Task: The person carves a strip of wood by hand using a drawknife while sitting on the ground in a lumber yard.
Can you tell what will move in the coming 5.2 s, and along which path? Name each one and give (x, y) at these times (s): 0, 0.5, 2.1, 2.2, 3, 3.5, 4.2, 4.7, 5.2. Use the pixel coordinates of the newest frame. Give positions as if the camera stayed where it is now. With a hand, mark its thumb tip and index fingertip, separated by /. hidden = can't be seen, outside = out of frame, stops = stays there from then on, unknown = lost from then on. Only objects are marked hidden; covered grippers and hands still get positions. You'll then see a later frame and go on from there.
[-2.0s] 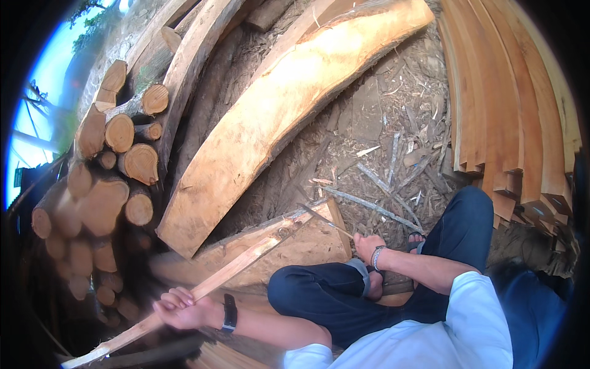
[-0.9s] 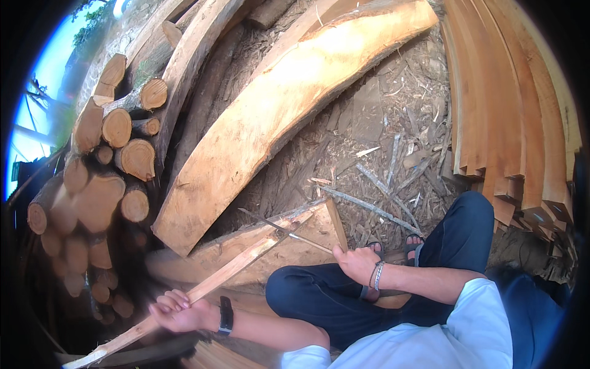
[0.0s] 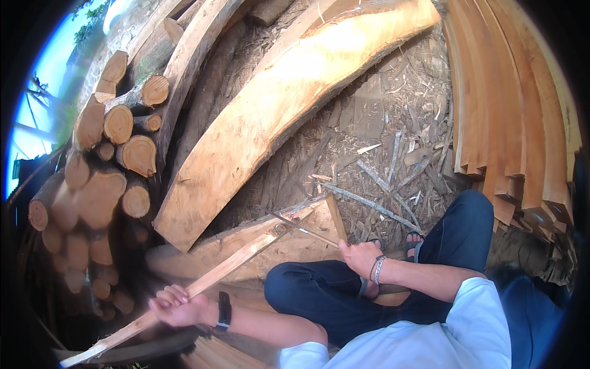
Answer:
long knife with wooden handle: (323, 239) (321, 239) (332, 235) (331, 236) (332, 235) (317, 235) (339, 233) (320, 242) (326, 237)

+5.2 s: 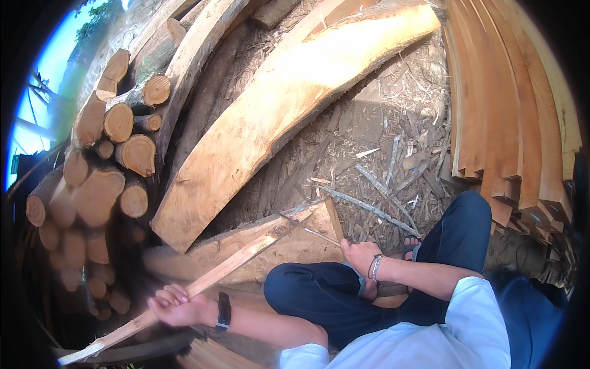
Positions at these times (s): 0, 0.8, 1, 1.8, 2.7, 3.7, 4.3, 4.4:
long knife with wooden handle: (325, 238) (346, 231) (320, 237) (327, 235) (326, 233) (325, 240) stops
right hand: (351, 254)/(351, 246) (363, 248)/(363, 243) (351, 253)/(349, 246) (351, 250)/(351, 245) (352, 251)/(351, 245) (354, 259)/(350, 248) (350, 253)/(349, 247) (351, 253)/(350, 248)

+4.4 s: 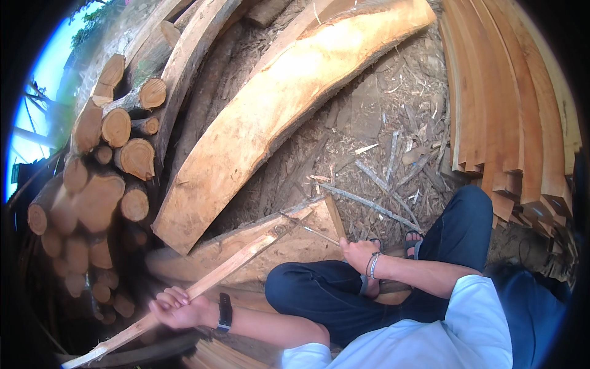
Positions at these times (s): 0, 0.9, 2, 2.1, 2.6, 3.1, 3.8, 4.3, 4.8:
long knife with wooden handle: (325, 237) (329, 233) (329, 236) (322, 239) (345, 227) (319, 243) (329, 234) (318, 235) (323, 239)
right hand: (352, 251)/(350, 246) (353, 248)/(353, 243) (355, 251)/(353, 244) (354, 255)/(351, 247) (364, 243)/(364, 237) (350, 257)/(348, 251) (353, 248)/(352, 242) (351, 252)/(349, 245) (351, 253)/(351, 247)

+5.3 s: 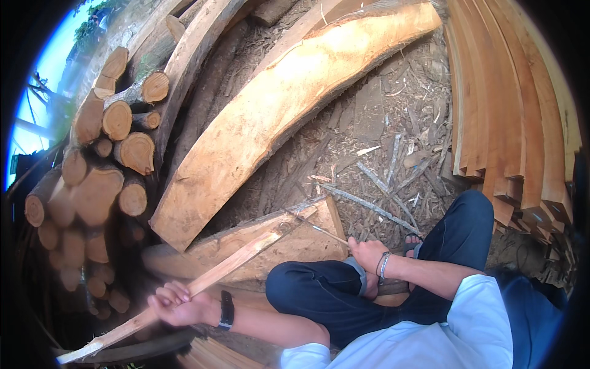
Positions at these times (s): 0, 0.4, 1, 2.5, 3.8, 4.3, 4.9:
long thin wood strip: (206, 280) (204, 280) (206, 279) (169, 303) (174, 304) stops
left hand: (150, 298)/(168, 304) (150, 296)/(166, 301) (150, 296)/(168, 301) (168, 282)/(183, 291) stops
right hand: (359, 253)/(358, 246) (351, 253)/(354, 245) (360, 252)/(358, 245) (360, 246)/(357, 230) (357, 248)/(358, 234) stops

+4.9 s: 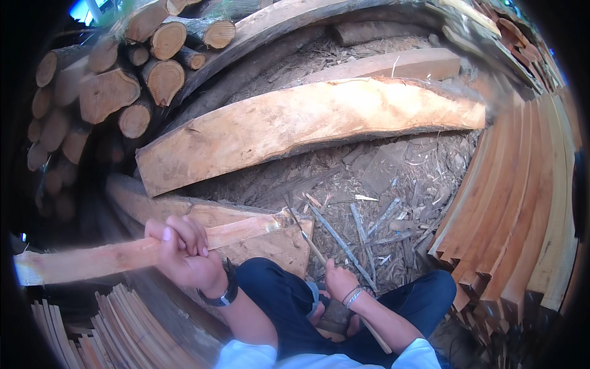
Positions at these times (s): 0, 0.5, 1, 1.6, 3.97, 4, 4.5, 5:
long thin wood strip: (159, 251) (163, 251) (167, 251) hidden (202, 239) (203, 239) (207, 235) (209, 233)

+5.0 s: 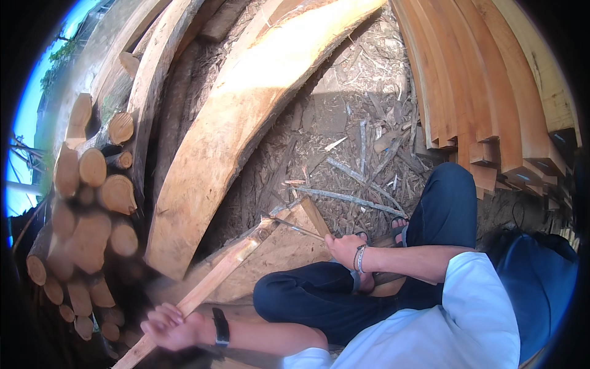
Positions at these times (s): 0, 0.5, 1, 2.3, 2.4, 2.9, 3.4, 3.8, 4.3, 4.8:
long thin wood strip: (197, 294) (197, 294) (196, 295) (187, 304) (186, 305) (185, 306) (182, 309) stops
long knife with wooden handle: (312, 234) (313, 232) (300, 240) (315, 230) (314, 233) (295, 234) (299, 235) (295, 237) (297, 237) (296, 231)

